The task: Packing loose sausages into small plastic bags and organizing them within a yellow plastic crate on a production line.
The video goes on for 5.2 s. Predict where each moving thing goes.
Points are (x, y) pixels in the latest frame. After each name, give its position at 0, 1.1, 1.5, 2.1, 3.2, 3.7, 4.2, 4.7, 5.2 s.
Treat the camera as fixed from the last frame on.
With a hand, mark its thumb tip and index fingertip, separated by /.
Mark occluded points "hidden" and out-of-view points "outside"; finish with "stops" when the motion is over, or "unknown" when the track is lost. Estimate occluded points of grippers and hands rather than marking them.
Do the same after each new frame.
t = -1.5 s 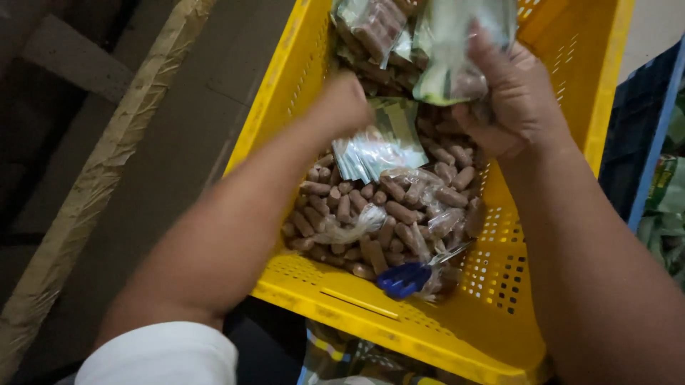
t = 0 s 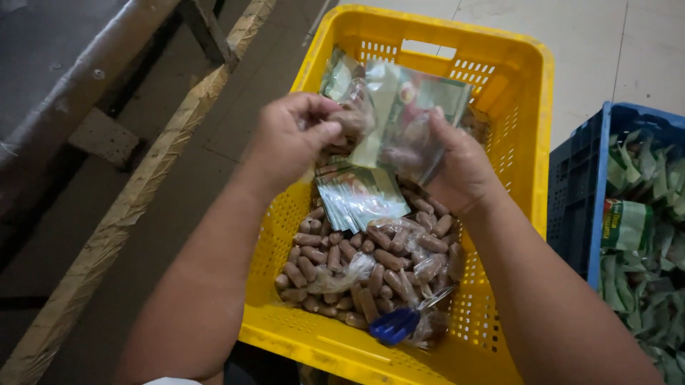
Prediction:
green printed plastic bag: (412, 120) (490, 103) (478, 112) (459, 94) (405, 127) (414, 124) (401, 133) (401, 127) (412, 126)
small brown sausage: hidden hidden (373, 245) (354, 88) (396, 141) (401, 141) hidden hidden hidden
left hand: (342, 129)/(338, 108) (362, 217)/(366, 213) (373, 246)/(376, 251) (350, 105)/(350, 91) (391, 137)/(390, 143) (376, 150)/(377, 138) (365, 142)/(368, 117) (399, 133)/(391, 138) (409, 149)/(395, 134)
right hand: (438, 102)/(406, 104) (535, 88)/(497, 68) (519, 88)/(490, 78) (498, 87)/(454, 78) (423, 112)/(402, 123) (432, 106)/(406, 122) (430, 112)/(392, 115) (414, 124)/(397, 131) (430, 113)/(405, 117)

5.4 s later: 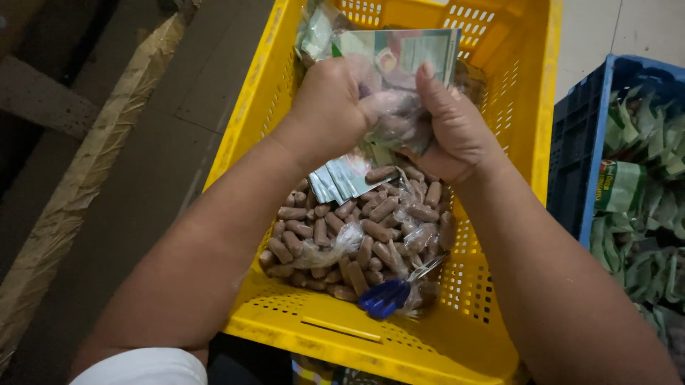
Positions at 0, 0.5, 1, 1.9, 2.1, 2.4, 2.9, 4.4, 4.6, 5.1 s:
green printed plastic bag: (398, 83) (400, 85) (400, 90) (465, 53) (465, 50) (452, 41) (402, 77) (422, 76) (452, 65) (436, 59)
clear plastic casing strip: (407, 197) (407, 197) (407, 197) (407, 197) (411, 175) (385, 18) (266, 62) (355, 72) (366, 94) (345, 54)
small brown sausage: (381, 173) (381, 173) (381, 173) (367, 92) (364, 73) (359, 43) (384, 67) hidden hidden hidden
left hand: (389, 104)/(387, 105) (398, 110)/(377, 92) (376, 93)/(353, 101) (388, 177)/(392, 174) (390, 167)/(388, 163) (354, 46)/(356, 48) (384, 67)/(357, 46) (359, 84)/(362, 51) (368, 102)/(365, 90) (379, 216)/(376, 213)
right hand: (422, 69)/(391, 78) (432, 59)/(396, 74) (435, 58)/(386, 74) (530, 48)/(471, 27) (514, 46)/(466, 32) (506, 32)/(463, 31) (450, 44)/(406, 64) (470, 44)/(425, 52) (493, 40)/(463, 44) (497, 35)/(443, 37)

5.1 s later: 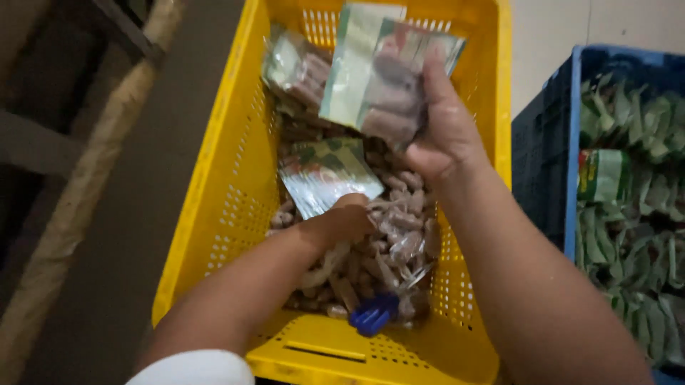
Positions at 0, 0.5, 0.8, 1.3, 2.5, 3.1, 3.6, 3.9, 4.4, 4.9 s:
green printed plastic bag: (385, 77) (372, 81) (369, 77) (366, 105) (410, 68) (385, 87) (384, 90) (377, 93) (375, 100) (364, 111)
clear plastic casing strip: (285, 89) (228, 46) (271, 37) (389, 98) (388, 215) (264, 36) (278, 33) (244, 28) (280, 38) (299, 28)
small brown sausage: hidden (287, 60) (297, 72) hidden hidden hidden hidden hidden hidden hidden
small brown sausage: hidden hidden hidden hidden hidden (334, 70) (339, 78) (296, 40) (339, 82) (341, 93)
left hand: (366, 228)/(363, 225) (272, 52)/(226, 23) (316, 75)/(299, 70) (343, 107)/(331, 117) (357, 213)/(354, 215) (319, 65)/(305, 62) (325, 74)/(307, 73) (299, 41)/(281, 48) (330, 85)/(307, 79) (343, 89)/(322, 92)
right hand: (437, 50)/(391, 55) (436, 44)/(377, 59) (438, 49)/(369, 63) (368, 88)/(360, 91) (435, 47)/(419, 47) (406, 57)/(390, 70) (403, 57)/(393, 75) (399, 61)/(383, 78) (398, 65)/(377, 84) (366, 91)/(354, 98)

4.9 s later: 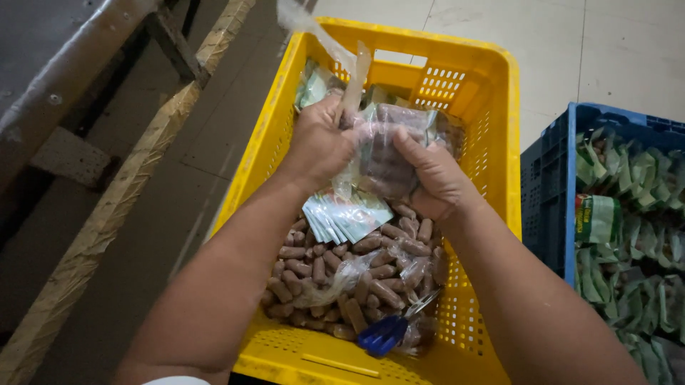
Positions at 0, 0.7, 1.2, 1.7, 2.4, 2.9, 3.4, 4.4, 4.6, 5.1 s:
green printed plastic bag: (394, 148) (392, 146) (395, 145) (403, 140) (340, 244) (379, 183) (383, 168) (392, 146) (398, 147) (357, 156)
clear plastic casing strip: (348, 75) (346, 81) (368, 93) (330, 93) (185, 227) outside hidden hidden hidden hidden
left hand: (378, 128)/(360, 129) (383, 119)/(363, 126) (391, 123)/(375, 126) (375, 127)/(370, 130) (249, 244)/(225, 272) outside unknown
right hand: (397, 130)/(383, 135) (396, 127)/(383, 129) (404, 126)/(387, 128) (423, 119)/(398, 127) (360, 225)/(328, 234) (389, 184)/(378, 158) (409, 148)/(385, 139) (446, 120)/(400, 117) (428, 123)/(396, 118) (563, 125)/(538, 117)

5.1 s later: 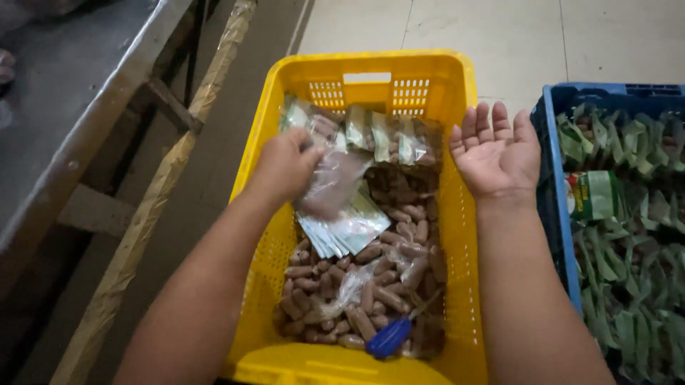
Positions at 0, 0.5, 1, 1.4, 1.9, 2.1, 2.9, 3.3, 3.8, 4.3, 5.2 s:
green printed plastic bag: (332, 173) (333, 117) (325, 125) stops
green printed plastic bag: (355, 219) (355, 219) (360, 219) (359, 220) (381, 166) (383, 163) (357, 174) (360, 176) (369, 185) (373, 167) (361, 185)
left hand: (333, 151)/(324, 151) (327, 89)/(312, 89) (339, 215)/(341, 205) (343, 211)/(339, 201) (363, 176)/(353, 189) (375, 203)/(361, 200) (378, 184)/(365, 181) (354, 169)/(352, 174) (405, 309)/(413, 300) (400, 279)/(408, 248) (373, 185)/(364, 183)
right hand: (522, 112)/(497, 109) (469, 101)/(465, 105) (422, 124)/(417, 117) (413, 130)/(408, 130) (380, 143)/(377, 159) (372, 160)/(380, 160) (364, 159)/(374, 172) (388, 163)/(384, 160) (387, 160)/(381, 165) (395, 141)/(387, 137) (366, 154)/(360, 153)

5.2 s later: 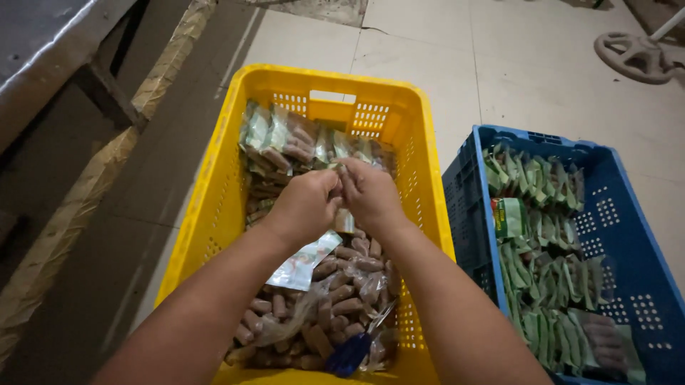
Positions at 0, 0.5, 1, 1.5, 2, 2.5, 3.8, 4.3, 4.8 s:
green printed plastic bag: (342, 198) (333, 175) (335, 149) (339, 147) (368, 150) (373, 129) (342, 157) (357, 171) (380, 156)
left hand: (344, 200)/(335, 197) (318, 187)/(317, 187) (321, 165)/(310, 167) (323, 177)/(313, 184) (327, 278)/(327, 276) (339, 300)/(335, 283) (322, 169)/(303, 177) (329, 318)/(329, 321) (343, 280)/(346, 274)
right hand: (341, 169)/(333, 168) (344, 156)/(333, 138) (346, 154)/(344, 167) (345, 152)/(354, 160) (385, 141)/(381, 147) (365, 149)/(375, 146) (347, 159)/(344, 161) (377, 156)/(379, 167) (411, 137)/(389, 144)

